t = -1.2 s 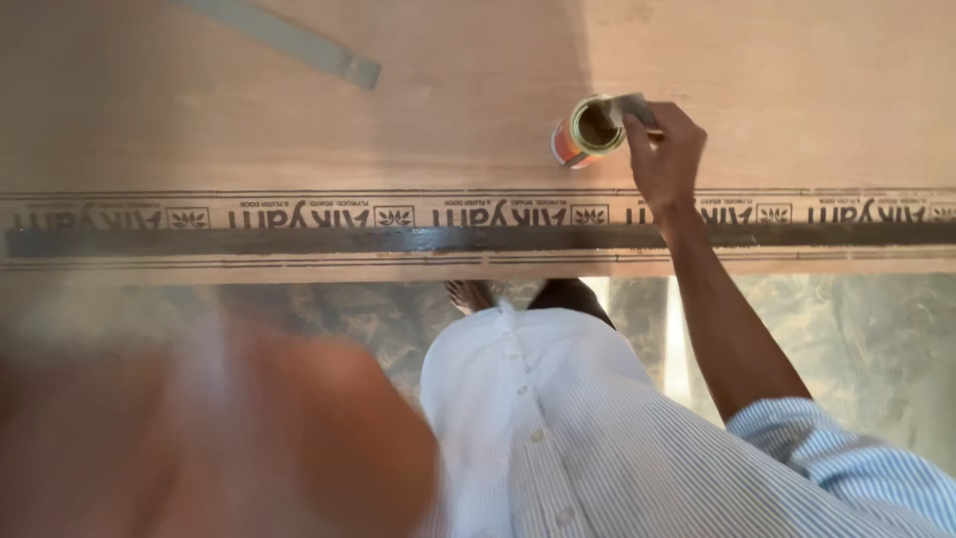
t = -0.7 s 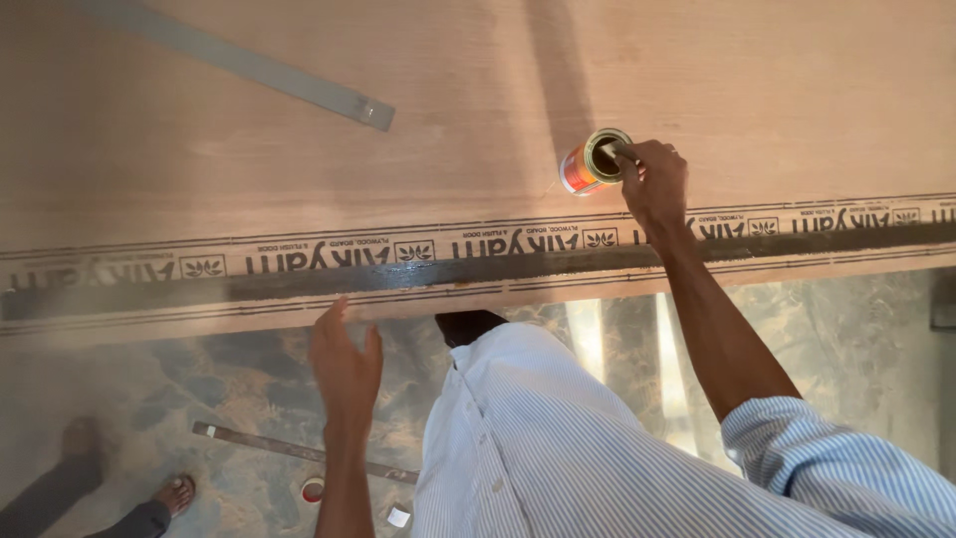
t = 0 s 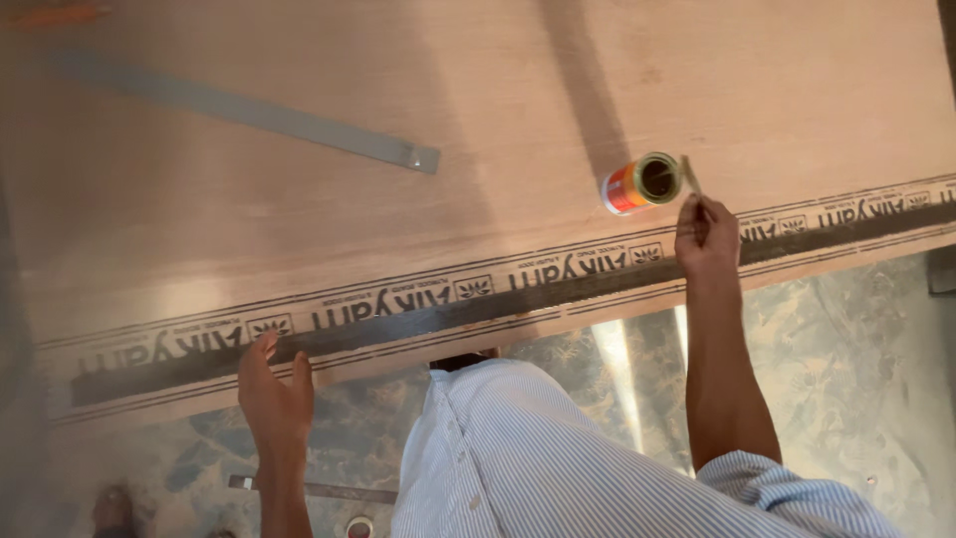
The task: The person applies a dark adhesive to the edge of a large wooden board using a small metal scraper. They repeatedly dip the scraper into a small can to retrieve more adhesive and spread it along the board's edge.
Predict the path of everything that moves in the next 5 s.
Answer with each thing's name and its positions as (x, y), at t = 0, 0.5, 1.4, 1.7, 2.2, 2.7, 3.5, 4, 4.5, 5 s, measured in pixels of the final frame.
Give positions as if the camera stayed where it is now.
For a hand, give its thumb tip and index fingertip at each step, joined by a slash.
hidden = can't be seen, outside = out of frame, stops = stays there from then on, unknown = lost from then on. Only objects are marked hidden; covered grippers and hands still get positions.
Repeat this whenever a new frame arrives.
small metal scraper: (692, 181) (624, 135) outside (22, 383) (7, 388) (2, 387) outside (43, 368) (37, 372) (113, 360)
left hand: (303, 356)/(273, 335) (231, 398)/(208, 389) outside outside outside outside outside outside outside outside
right hand: (708, 193)/(703, 195) (615, 165)/(615, 148) (43, 380)/outside (76, 388)/(25, 387) (61, 385)/(9, 390) (51, 382)/(2, 391) (33, 382)/outside (47, 367)/(56, 365) (44, 376)/(58, 369) (119, 368)/(119, 361)

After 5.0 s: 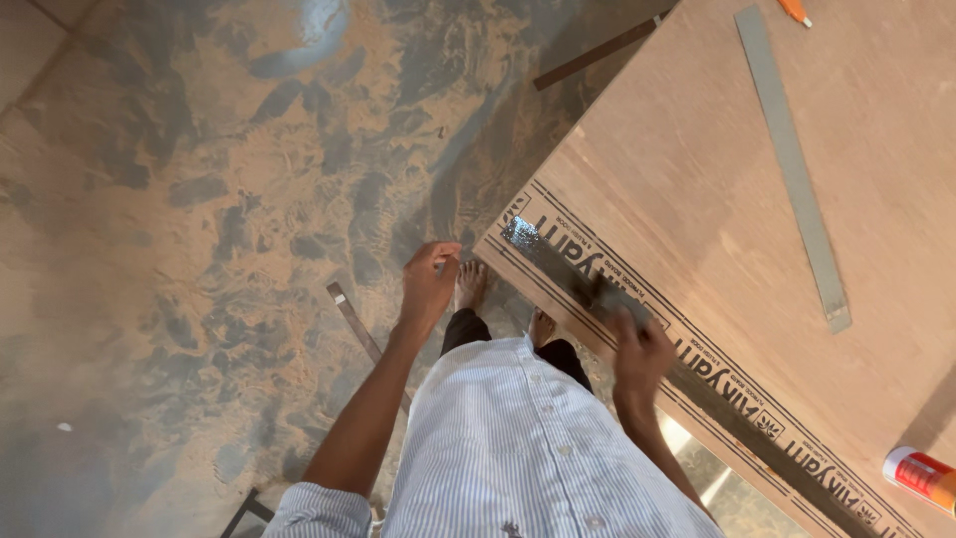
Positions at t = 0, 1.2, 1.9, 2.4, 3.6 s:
small metal scraper: (615, 302) (641, 349) (661, 366) (798, 473) outside
red and orange adhesive can: (925, 475) (925, 475) (925, 475) (925, 475) (815, 526)
left hand: (453, 257)/(456, 247) (464, 263)/(467, 255) (468, 278)/(464, 265) (716, 344)/(706, 333) outside
right hand: (619, 313)/(616, 304) (655, 368)/(642, 345) (678, 393)/(662, 373) (797, 490)/(785, 483) outside

